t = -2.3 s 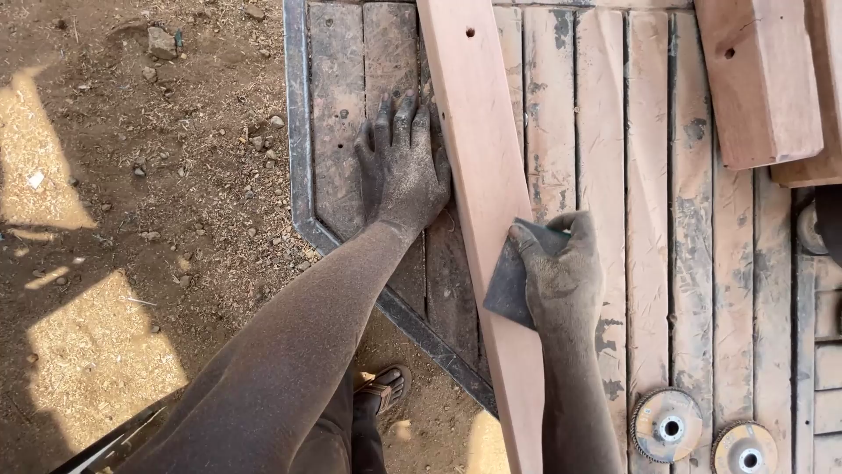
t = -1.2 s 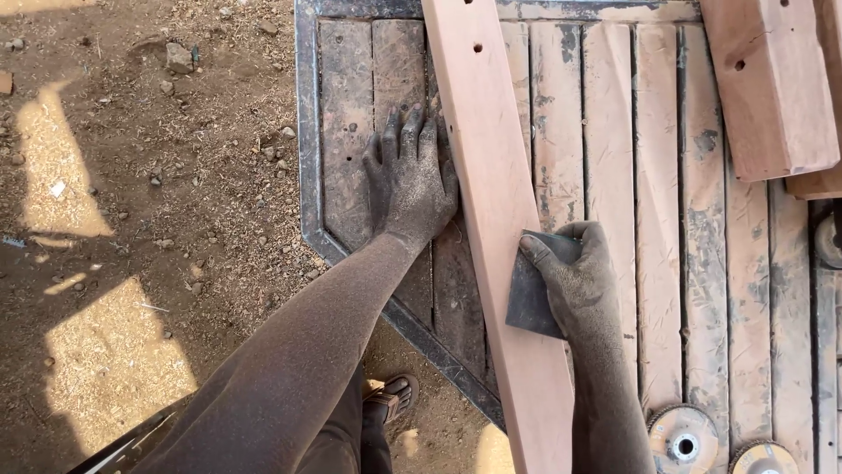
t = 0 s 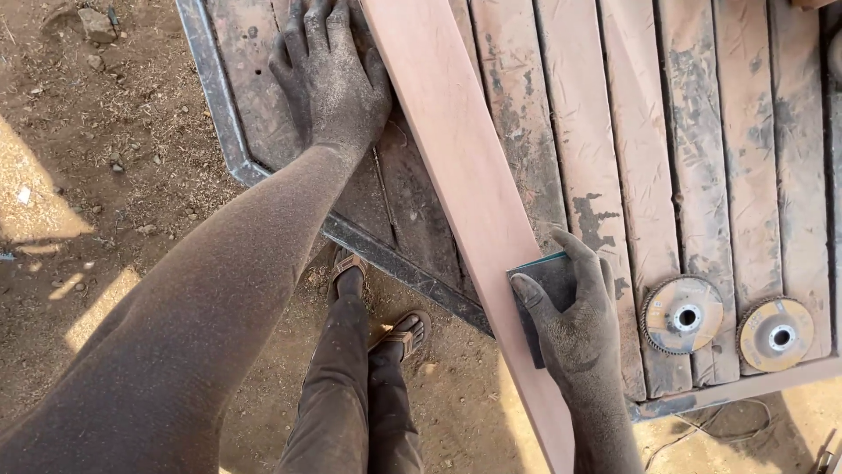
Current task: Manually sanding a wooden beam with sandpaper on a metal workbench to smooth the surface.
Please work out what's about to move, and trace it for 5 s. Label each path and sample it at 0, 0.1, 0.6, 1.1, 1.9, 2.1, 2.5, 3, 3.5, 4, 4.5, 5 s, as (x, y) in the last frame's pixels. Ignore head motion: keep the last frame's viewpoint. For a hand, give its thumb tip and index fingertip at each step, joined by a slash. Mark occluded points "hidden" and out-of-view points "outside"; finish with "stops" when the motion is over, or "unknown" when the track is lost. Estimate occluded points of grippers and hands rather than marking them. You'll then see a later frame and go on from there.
dark folded sandpaper: (543, 300) (545, 301) (540, 255) (540, 264) (538, 256) (540, 270) (534, 258) (534, 273) (530, 259) (538, 262) (483, 103) (487, 48)
right hand: (520, 282)/(555, 233) (519, 278)/(568, 237) (516, 229)/(559, 202) (520, 239)/(556, 217) (516, 227)/(556, 213) (516, 241)/(557, 226) (519, 227)/(560, 215) (519, 241)/(556, 233) (517, 228)/(557, 218) (519, 237)/(554, 246) (443, 68)/(499, 52) outside

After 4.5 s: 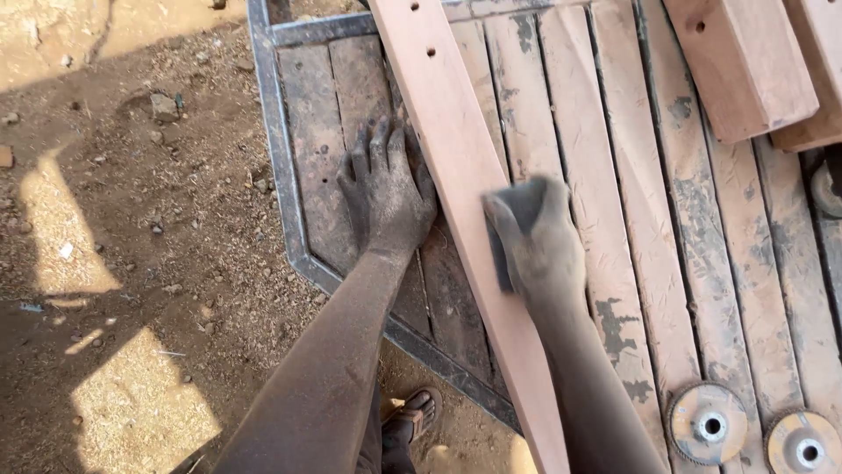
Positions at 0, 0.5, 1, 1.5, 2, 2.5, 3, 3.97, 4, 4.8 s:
dark folded sandpaper: (517, 224) (520, 179) (516, 245) (515, 258) (522, 261) (514, 262) (524, 252) (536, 301) (534, 301) (535, 316)
right hand: (485, 198)/(530, 182) (487, 143)/(543, 139) (505, 209)/(543, 198) (510, 220)/(526, 212) (512, 226)/(532, 215) (511, 226)/(527, 221) (513, 208)/(535, 200) (520, 268)/(540, 253) (522, 271)/(545, 253) (526, 289)/(581, 249)

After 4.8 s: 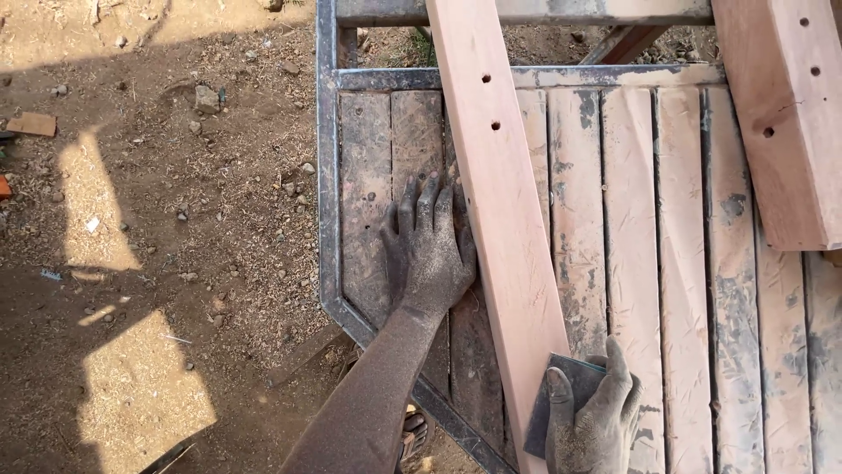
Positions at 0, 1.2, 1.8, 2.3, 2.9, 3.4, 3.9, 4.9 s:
dark folded sandpaper: (560, 403) (536, 278) (525, 243) (524, 221) (525, 225) (533, 226) (529, 232) (525, 226)
right hand: (554, 373)/(616, 342) (519, 245)/(556, 234) (521, 202)/(540, 200) (530, 182)/(549, 175) (528, 185)/(549, 179) (532, 182)/(553, 176) (522, 190)/(542, 186) (528, 188)/(551, 183)

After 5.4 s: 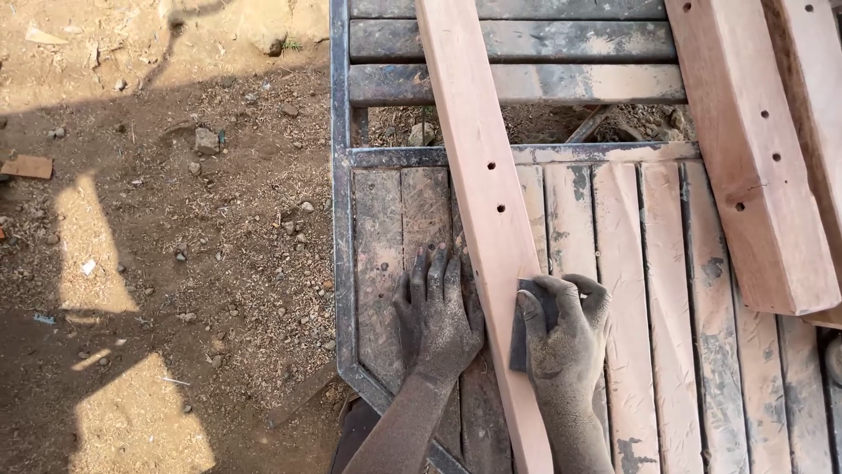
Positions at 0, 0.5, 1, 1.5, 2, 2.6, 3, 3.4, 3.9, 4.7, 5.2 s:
dark folded sandpaper: (531, 321) (536, 315) outside (511, 367) outside outside outside outside outside outside (414, 74)
long wooden beam with drilled holes: (512, 295) (512, 295) (512, 295) (512, 295) (519, 303) (499, 319) (502, 328) (515, 337) (522, 343) (485, 263) (470, 248)
left hand: (474, 289)/(459, 252) (481, 293)/(464, 254) (486, 293)/(465, 253) (459, 266)/(460, 232) (491, 321)/(559, 304) (536, 284)/(506, 284) (535, 284)/(506, 281) (531, 282)/(505, 280) (536, 282)/(517, 271) (540, 250)/(521, 253) outside
right hand: (523, 298)/(538, 282) (510, 322)/(552, 295) outside (487, 380)/(518, 355) outside (491, 448)/(534, 443) outside outside outside outside (368, 44)/(400, 35)

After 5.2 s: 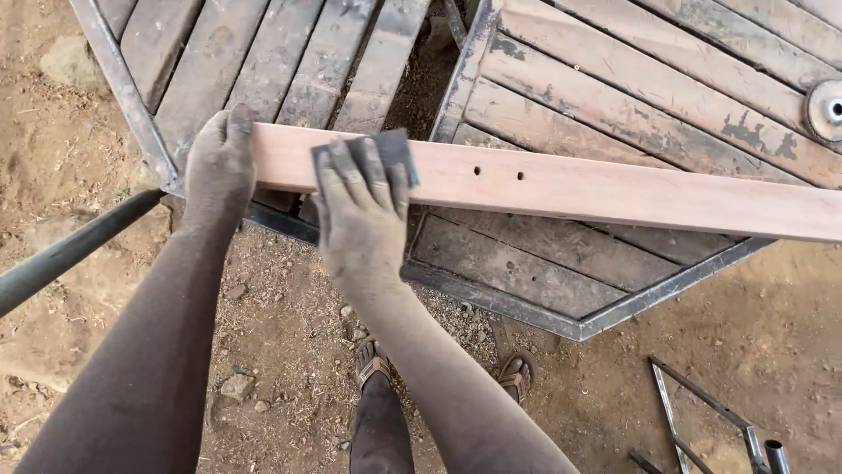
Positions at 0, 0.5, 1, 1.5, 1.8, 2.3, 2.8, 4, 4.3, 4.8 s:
dark folded sandpaper: (364, 163) (584, 189) (495, 173) (352, 141) (274, 149) (380, 98) (440, 120) (356, 156) (282, 147) (290, 157)
long wooden beam with drilled holes: (605, 191) (591, 191) (582, 191) stops
left hand: (244, 107)/(259, 132) (246, 158)/(254, 130) (250, 185)/(259, 162) (252, 182)/(247, 147) (254, 185)/(248, 156) (214, 120)/(219, 121) (199, 121)/(206, 126) (201, 123)/(201, 123) (213, 129)/(207, 126) (191, 129)/(196, 128)
right hand: (313, 195)/(321, 159) (542, 186)/(554, 162) (459, 201)/(452, 157) (320, 173)/(308, 143) (228, 186)/(233, 142) (386, 95)/(384, 75) (423, 145)/(438, 120) (332, 179)/(364, 129) (251, 171)/(285, 118) (260, 182)/(300, 128)

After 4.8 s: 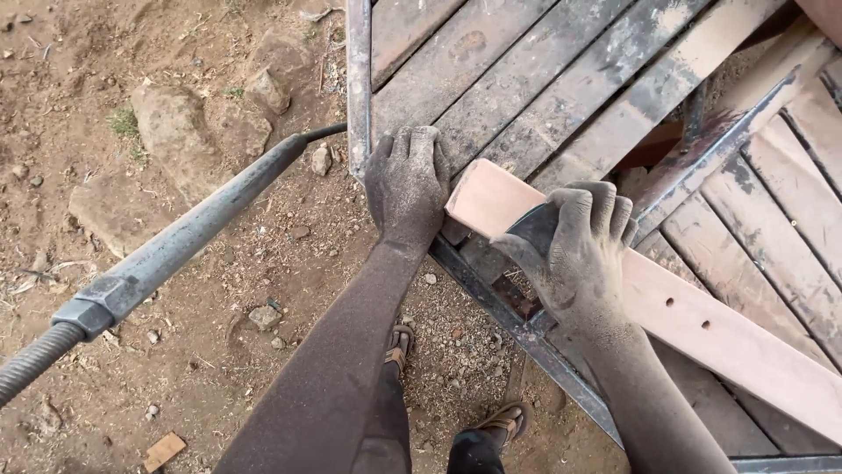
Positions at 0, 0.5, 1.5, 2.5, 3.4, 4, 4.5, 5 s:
dark folded sandpaper: (535, 229) (508, 204) (543, 234) outside outside outside outside outside
long wooden beam with drilled holes: (774, 374) (774, 374) (774, 374) (820, 395) (809, 328) (798, 310) (780, 303) (797, 317)
left hand: (434, 142)/(436, 142) (436, 142)/(436, 136) (439, 142)/(440, 142) (745, 386)/(756, 293) (787, 222)/(747, 237) (815, 233)/(771, 246) (804, 228)/(754, 238) (823, 242)/(770, 248)
right hand: (498, 243)/(553, 200) (461, 218)/(521, 176) (512, 232)/(549, 215) outside (804, 354)/outside outside outside outside

